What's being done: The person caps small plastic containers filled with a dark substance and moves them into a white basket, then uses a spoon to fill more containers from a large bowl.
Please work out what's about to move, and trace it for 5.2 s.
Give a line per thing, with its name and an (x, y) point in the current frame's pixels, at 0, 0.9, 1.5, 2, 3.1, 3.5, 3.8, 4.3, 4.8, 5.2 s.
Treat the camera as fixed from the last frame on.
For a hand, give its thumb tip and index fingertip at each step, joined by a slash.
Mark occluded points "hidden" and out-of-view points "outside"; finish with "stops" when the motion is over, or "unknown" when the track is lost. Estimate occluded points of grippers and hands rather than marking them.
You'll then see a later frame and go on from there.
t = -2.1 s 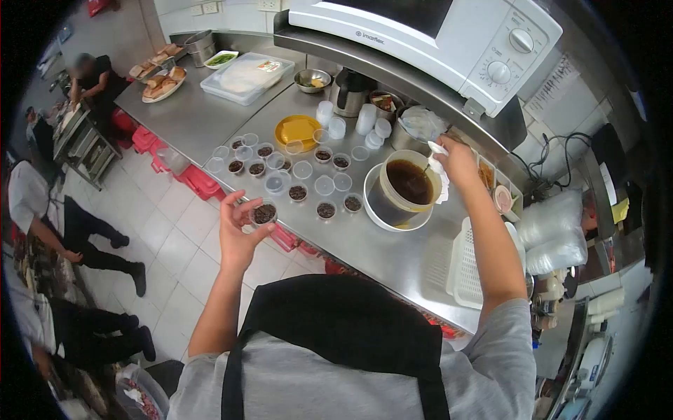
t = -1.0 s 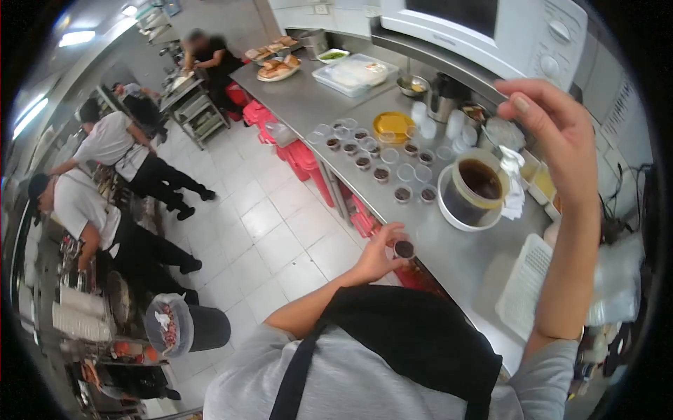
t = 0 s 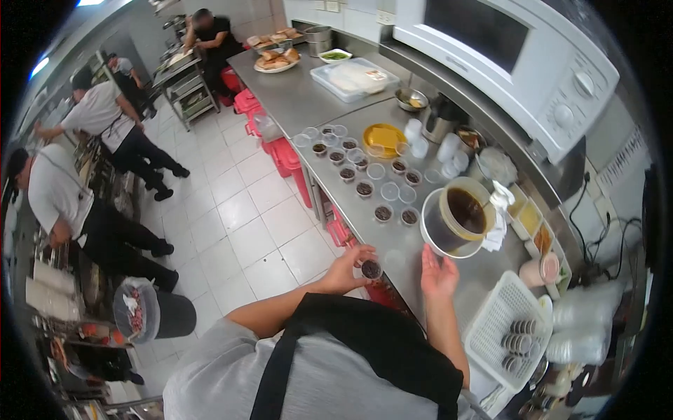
small clear sauce cup with hinged lid: (370, 270) (407, 270) (421, 265) (419, 264) (421, 268) (424, 272) (420, 271) (441, 265) (471, 254) (471, 254)
small clear sauce cup with hinged lid: (409, 217) (409, 217) (409, 217) (409, 217) (409, 217) (409, 217) (409, 217) (409, 217) (410, 216) (418, 248)
large plastic tub of dark sauce: (461, 216) (477, 191) stops
white bowl: (436, 243) (452, 214) stops
left hand: (368, 281)/(372, 249) (402, 280)/(413, 253) (421, 279)/(429, 244) (418, 279)/(427, 243) (415, 270)/(418, 259) (417, 267)/(422, 252) (418, 268)/(424, 257) (424, 243)/(425, 230) (414, 184)/(410, 180) (429, 209)/(433, 205)
right hand: (447, 254)/(441, 246) (493, 256)/(482, 231) (473, 276)/(457, 272) (461, 267)/(450, 266) (424, 267)/(430, 263) (424, 266)/(430, 263) (423, 270)/(429, 267) (445, 264)/(451, 262) (404, 226)/(421, 213) (409, 252)/(428, 243)

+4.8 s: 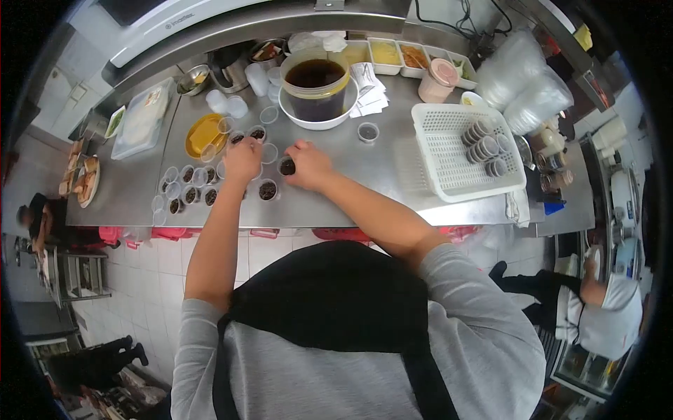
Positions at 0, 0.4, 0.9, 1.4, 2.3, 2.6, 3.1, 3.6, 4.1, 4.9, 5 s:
small clear sauce cup with hinged lid: (287, 167) (321, 182) (334, 182) (334, 186) (353, 154) (368, 126) (362, 130) stops
small clear sauce cup with hinged lid: (268, 190) (268, 190) (268, 190) (268, 190) (268, 190) (267, 191) (304, 187) (303, 187) (310, 186) (368, 119) (369, 121)
small clear sauce cup with hinged lid: (234, 192) (234, 192) (234, 192) (234, 192) (234, 192) (234, 192) (234, 192) (234, 192) (234, 192) (241, 190) (259, 188)
left hand: (260, 142)/(254, 143) (292, 146)/(292, 138) (326, 179)/(322, 168) (331, 185)/(326, 176) (282, 216)/(251, 203) (279, 202)/(245, 185) (307, 199)/(281, 171) (311, 195)/(295, 172) (307, 187)/(299, 170) (250, 196)/(226, 170) (268, 196)/(246, 167)
right hand: (291, 181)/(291, 155) (319, 194)/(323, 169) (332, 197)/(334, 173) (336, 180)/(336, 174) (360, 157)/(365, 151) (374, 124)/(381, 124) (320, 149)/(311, 159) (312, 184)/(304, 178) (313, 184)/(313, 174) (380, 114)/(382, 109) (377, 120)/(380, 115)

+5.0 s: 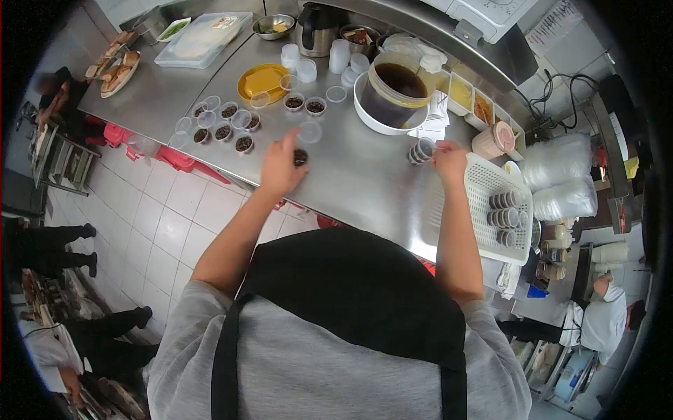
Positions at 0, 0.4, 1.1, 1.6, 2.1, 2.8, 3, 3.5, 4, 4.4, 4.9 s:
small clear sauce cup with hinged lid: (415, 156) (415, 156) (415, 156) (415, 156) (418, 157) (488, 236) stops
small clear sauce cup with hinged lid: (421, 152) (421, 152) (421, 152) (421, 152) (425, 154) (495, 236) stops
small clear sauce cup with hinged lid: (427, 147) (425, 150) (425, 150) (425, 150) (432, 150) (502, 236) stops
small clear sauce cup with hinged lid: (300, 157) (349, 178) (350, 180) (428, 148) (428, 144) (499, 232) (500, 235) (510, 239) stops
small clear sauce cup with hinged lid: (244, 144) (244, 144) (244, 144) (244, 144) (244, 144) (244, 144) (244, 144) (244, 144) (243, 145) (269, 162) (292, 162)
left hand: (305, 169)/(298, 132) (356, 192)/(345, 149) (347, 182)/(348, 156) (396, 182)/(389, 147) (424, 169)/(417, 151) (482, 246)/(492, 227) (482, 242)/(491, 224) (472, 207)/(478, 190) (249, 159)/(223, 141) (270, 173)/(253, 144) (291, 170)/(276, 143)
right hand: (433, 149)/(436, 146) (388, 162)/(374, 164) (354, 177)/(357, 171) (433, 151)/(435, 148) (466, 154)/(468, 147) (533, 267)/(536, 261) (526, 274)/(529, 268) (532, 247)/(535, 249) (293, 158)/(294, 153) (298, 136)/(289, 142) (298, 162)/(294, 154)

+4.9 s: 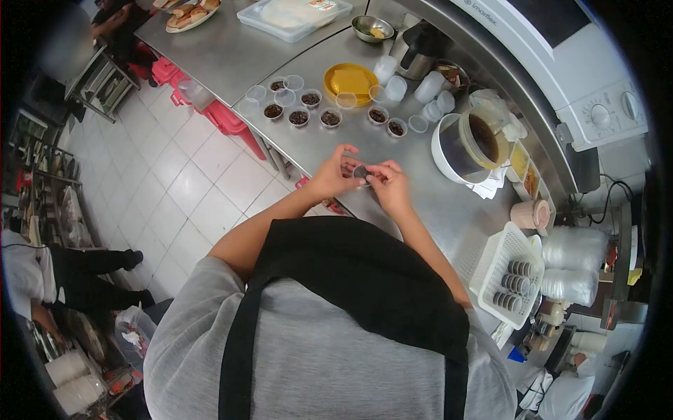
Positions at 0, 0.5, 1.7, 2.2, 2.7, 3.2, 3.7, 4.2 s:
small clear sauce cup with hinged lid: (361, 174) (362, 178) (363, 178) (363, 178) (363, 178) (362, 180) (478, 259) (522, 309)
small clear sauce cup with hinged lid: (330, 119) (330, 119) (349, 147) (350, 149) (352, 150) (364, 169) (488, 260) (530, 313)
left hand: (361, 184)/(355, 152) (360, 176)/(360, 154) (351, 160)/(350, 120) (348, 149)/(345, 129) (350, 148)/(355, 119) (349, 189)/(363, 153) (385, 208)/(403, 177) (424, 225)/(436, 193)
right hand: (369, 178)/(369, 170) (368, 175)/(372, 166) (373, 140)/(366, 140) (356, 144)/(360, 142) (357, 145)/(360, 142) (368, 179)/(377, 159) (477, 273)/(499, 248) (521, 318)/(537, 307)

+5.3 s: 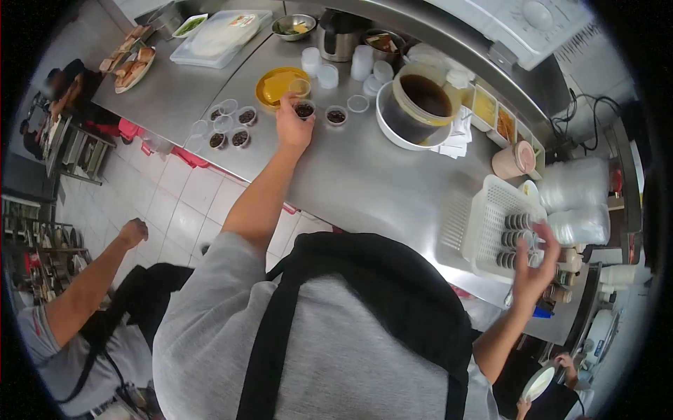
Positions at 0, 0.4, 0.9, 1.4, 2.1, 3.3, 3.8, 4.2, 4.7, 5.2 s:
small clear sauce cup with hinged lid: (304, 110) (312, 177) (317, 177) (319, 178) (341, 192) stops
small clear sauce cup with hinged lid: (335, 115) (335, 115) (335, 115) (335, 115) (320, 147) (323, 148) (323, 146) (319, 167) (341, 186) (343, 189)
small clear sauce cup with hinged lid: (240, 138) (240, 138) (240, 138) (240, 138) (240, 138) (240, 138) (240, 138) (240, 138) (240, 138) (308, 153)
left hand: (313, 118)/(294, 94) (314, 189)/(311, 144) (313, 181)/(307, 145) (312, 179)/(318, 142) (317, 159)/(314, 117) (319, 146)/(314, 116) (318, 151)/(316, 117) (256, 160)/(221, 148) (251, 141)/(217, 134) (304, 167)/(292, 129)
right hand: (524, 241)/(542, 224) (360, 160)/(346, 160) (323, 175)/(323, 168) (320, 178)/(328, 163) (343, 133)/(335, 136) (323, 148)/(327, 139) (321, 146)/(325, 140) (321, 159)/(321, 154) (346, 176)/(350, 169) (333, 121)/(321, 135)

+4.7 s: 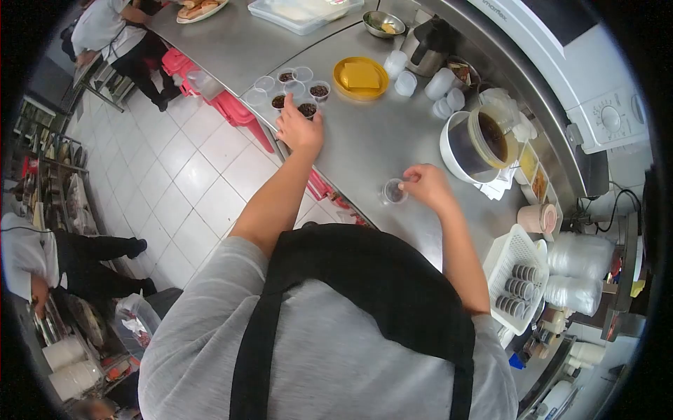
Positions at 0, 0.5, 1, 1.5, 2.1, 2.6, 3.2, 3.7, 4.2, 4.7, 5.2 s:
small clear sauce cup with hinged lid: (391, 194) (391, 194) (391, 194) (391, 194) (391, 194) (391, 194) (391, 194) (391, 194) (391, 194) (393, 198) (421, 194)
small clear sauce cup with hinged lid: (395, 190) (397, 194) (397, 194) (397, 194) (397, 194) (397, 194) (397, 194) (397, 194) (397, 194) (397, 195) (427, 190)
small clear sauce cup with hinged lid: (307, 109) (371, 148) (376, 148) (376, 149) (403, 145) (405, 144) (408, 142) (408, 142) (408, 142) (408, 142) (410, 155)
small clear sauce cup with hinged lid: (319, 91) (319, 91) (319, 91) (319, 91) (326, 93) (352, 141) (352, 142) (351, 144) (351, 140) (385, 136) (411, 150)
left hand: (319, 116)/(288, 96) (366, 160)/(370, 120) (372, 148)/(376, 119) (372, 148)/(380, 121) (336, 98)/(306, 75) (350, 154)/(352, 96) (348, 140)/(350, 107) (349, 144)/(352, 113) (351, 146)/(355, 114) (386, 152)/(394, 116) (407, 169)/(422, 137)
right hand: (405, 183)/(409, 178) (406, 128)/(390, 136) (381, 147)/(386, 140) (378, 149)/(380, 139) (407, 131)/(415, 129) (369, 121)/(361, 129) (360, 143)/(362, 131) (358, 145)/(361, 135) (358, 141)/(362, 129) (384, 208)/(398, 192) (417, 202)/(433, 191)

